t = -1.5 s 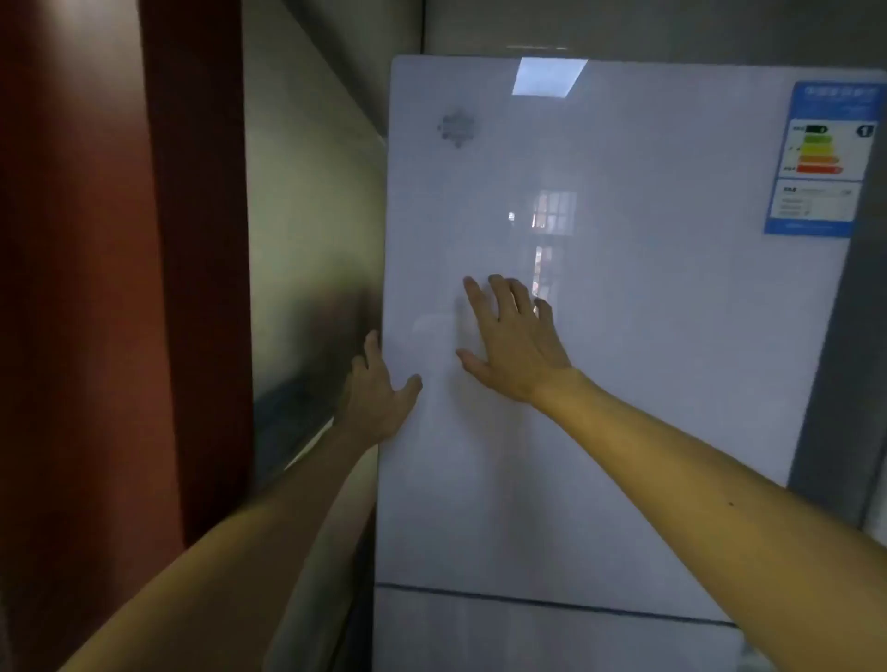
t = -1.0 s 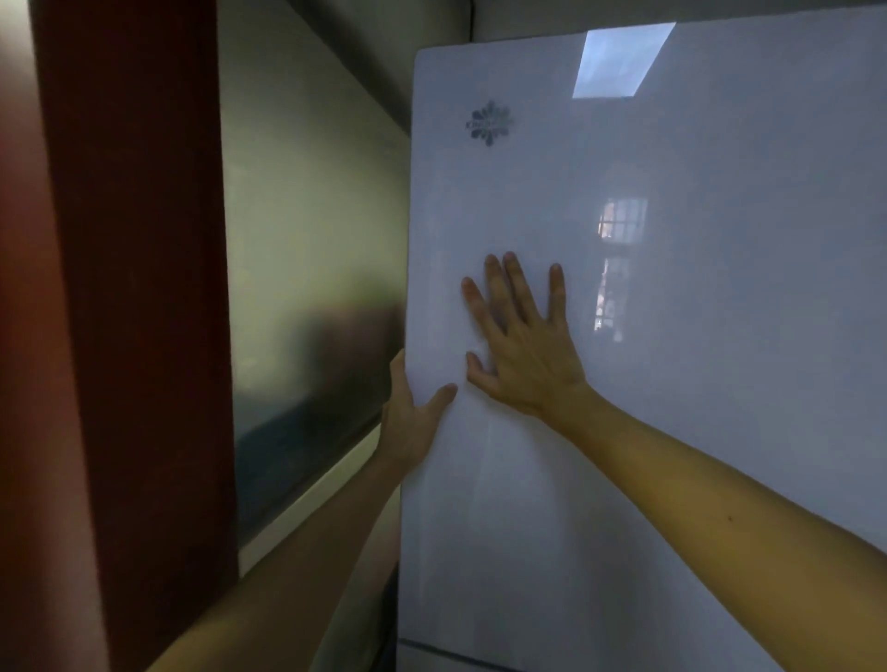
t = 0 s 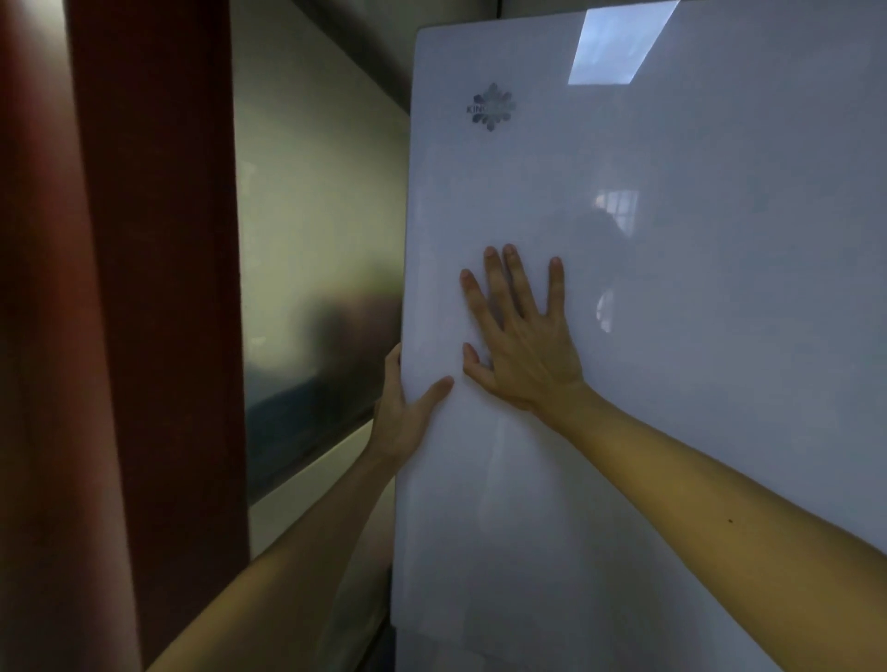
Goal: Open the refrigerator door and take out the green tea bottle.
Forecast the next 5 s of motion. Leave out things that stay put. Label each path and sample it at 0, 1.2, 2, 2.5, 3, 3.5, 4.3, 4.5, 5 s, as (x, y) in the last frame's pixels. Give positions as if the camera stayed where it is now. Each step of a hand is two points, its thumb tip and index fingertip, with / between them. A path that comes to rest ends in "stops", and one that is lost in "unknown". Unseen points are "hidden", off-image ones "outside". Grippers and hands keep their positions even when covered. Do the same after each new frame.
white upper refrigerator door: (638, 360) (645, 538) outside hidden hidden hidden outside outside outside
left hand: (452, 374)/(410, 341) (419, 530)/(350, 394) unknown
right hand: (467, 340)/(475, 268) (325, 368)/(436, 202) unknown

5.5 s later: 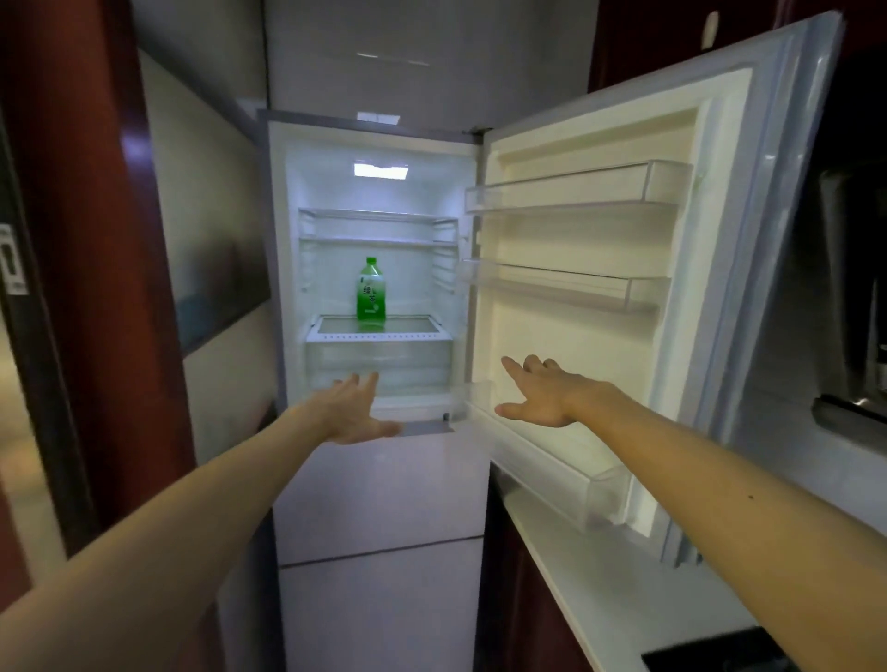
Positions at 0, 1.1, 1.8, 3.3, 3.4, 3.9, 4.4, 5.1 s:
left hand: (403, 422)/(374, 367) (333, 382)/(323, 344) (330, 351)/(313, 321) (358, 327)/(348, 306) (359, 330)/(349, 311) (353, 339)/(341, 322) (354, 346)/(342, 329) (355, 348)/(343, 330)
right hand: (498, 407)/(505, 353) (402, 370)/(416, 332) (380, 340)/(386, 309) (382, 304)/(391, 280) (379, 298)/(390, 274) (361, 285)/(377, 265) stops

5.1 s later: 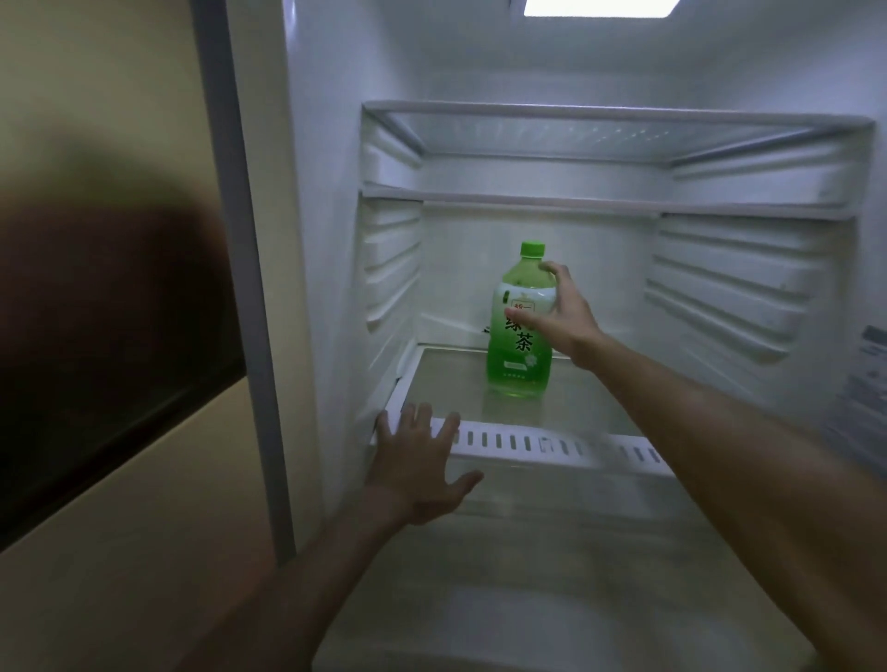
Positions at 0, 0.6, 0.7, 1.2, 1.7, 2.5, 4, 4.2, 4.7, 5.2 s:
green tea bottle: (521, 327) (547, 332) (555, 337) (600, 395) (653, 458) (724, 599) hidden hidden hidden hidden
green bottle cap: (532, 249) (558, 234) (568, 234) (609, 262) (674, 245) (775, 199) hidden hidden hidden hidden
left hand: (479, 469)/(454, 407) (480, 468)/(451, 408) (477, 468)/(452, 408) (471, 469)/(449, 408) (465, 512)/(437, 488) (442, 542)/(525, 592) unknown
right hand: (509, 315)/(538, 268) (528, 316)/(564, 260) (534, 316)/(573, 260) (571, 367)/(616, 289) (604, 410)/(665, 288) (659, 531)/(712, 280) unknown

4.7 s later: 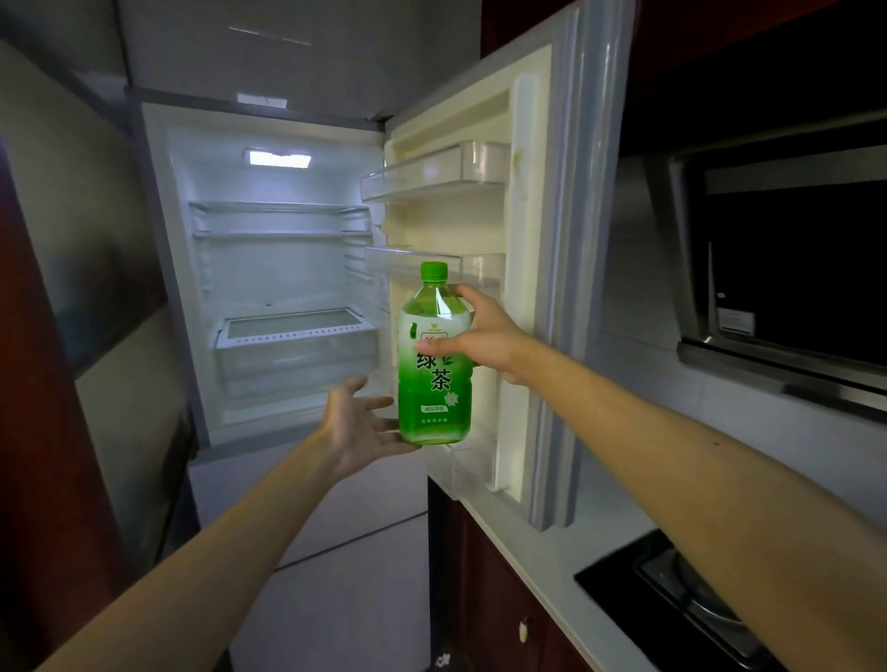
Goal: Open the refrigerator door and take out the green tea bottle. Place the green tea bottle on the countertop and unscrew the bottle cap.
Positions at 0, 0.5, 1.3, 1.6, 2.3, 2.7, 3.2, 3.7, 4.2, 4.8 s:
green tea bottle: (435, 362) (532, 400) (807, 439) outside hidden hidden hidden hidden hidden hidden
green bottle cap: (434, 272) (538, 294) (845, 314) outside hidden hidden hidden hidden hidden hidden
left hand: (373, 380)/(398, 404) (458, 417)/(484, 444) (687, 436)/(719, 474) (855, 486)/outside unknown
right hand: (418, 352)/(431, 299) (521, 390)/(530, 329) (806, 426)/(825, 360) outside unknown

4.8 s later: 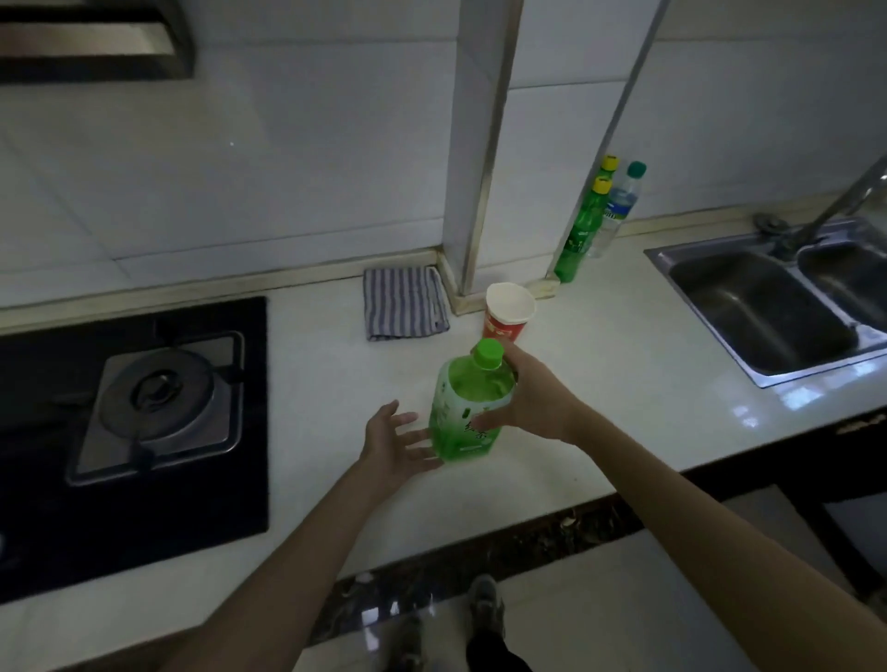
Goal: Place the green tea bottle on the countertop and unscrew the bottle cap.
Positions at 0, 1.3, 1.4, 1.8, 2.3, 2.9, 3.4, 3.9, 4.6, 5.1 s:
green tea bottle: (470, 405) (449, 419) (449, 418) (450, 421) (441, 421) (451, 423) (444, 422) (448, 422) (444, 435) (450, 423)
green bottle cap: (488, 352) (451, 393) (451, 393) (451, 393) hidden hidden hidden hidden hidden (453, 387)
left hand: (404, 405)/(420, 422) (386, 427)/(404, 432) (387, 427)/(405, 432) (444, 453)/(426, 406) (471, 438)/(431, 385) (470, 439)/(431, 387) stops
right hand: (472, 427)/(473, 355) (444, 451)/(443, 387) (444, 451)/(443, 388) (444, 421)/(446, 365) (423, 382)/(461, 384) (465, 399)/(417, 375) (435, 396)/(418, 366) (450, 402)/(413, 380) (423, 412)/(411, 389) (441, 402)/(434, 375)

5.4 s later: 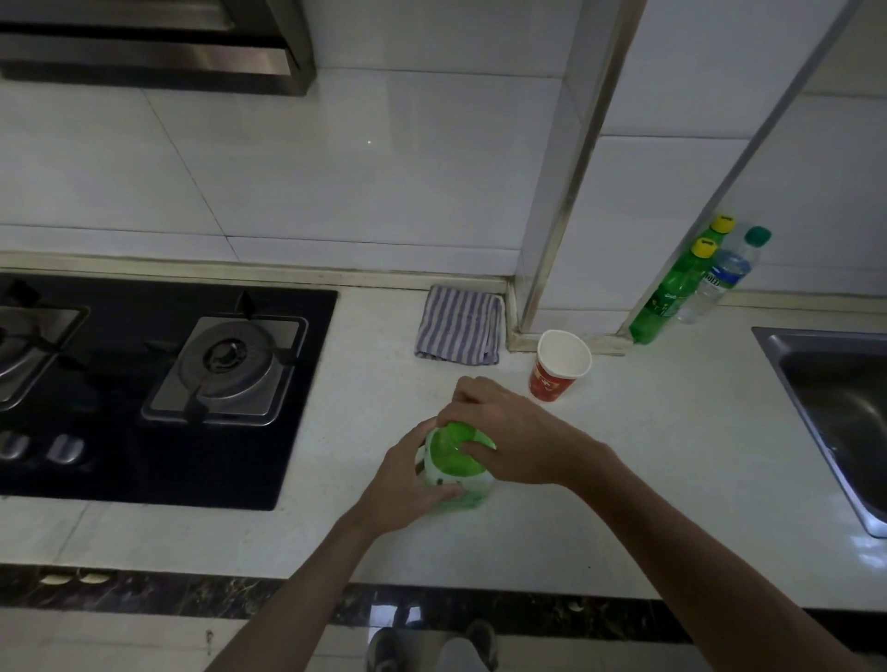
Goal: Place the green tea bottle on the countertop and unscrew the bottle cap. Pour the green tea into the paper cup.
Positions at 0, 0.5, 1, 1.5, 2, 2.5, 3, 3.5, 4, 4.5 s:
green tea bottle: (455, 464) (460, 464) (464, 463) (466, 463) (465, 462) (464, 463) (465, 440) (412, 311) (344, 186) (325, 112)
green bottle cap: (459, 434) (559, 474) (570, 500) (575, 508) (575, 508) (575, 508) (575, 508) (575, 508) hidden hidden
red paper cup: (559, 364) (559, 364) (559, 364) (559, 364) (559, 364) (562, 383) (576, 390) (563, 288) (546, 220) (548, 197)
left hand: (467, 489)/(451, 426) (463, 491)/(450, 423) (468, 489)/(451, 422) (472, 491)/(453, 424) (471, 489)/(452, 425) (478, 498)/(454, 425) (481, 460)/(463, 396) (442, 332)/(449, 235) (387, 211)/(436, 98) (380, 142)/(448, 33)
right hand: (455, 438)/(436, 415) (553, 483)/(561, 475) (568, 514)/(562, 493) (578, 468)/(591, 421) (542, 383)/(571, 344) (553, 396)/(581, 349) (562, 404)/(602, 339) (552, 311)/(580, 219) (535, 239)/(560, 117) (534, 206)/(560, 94)

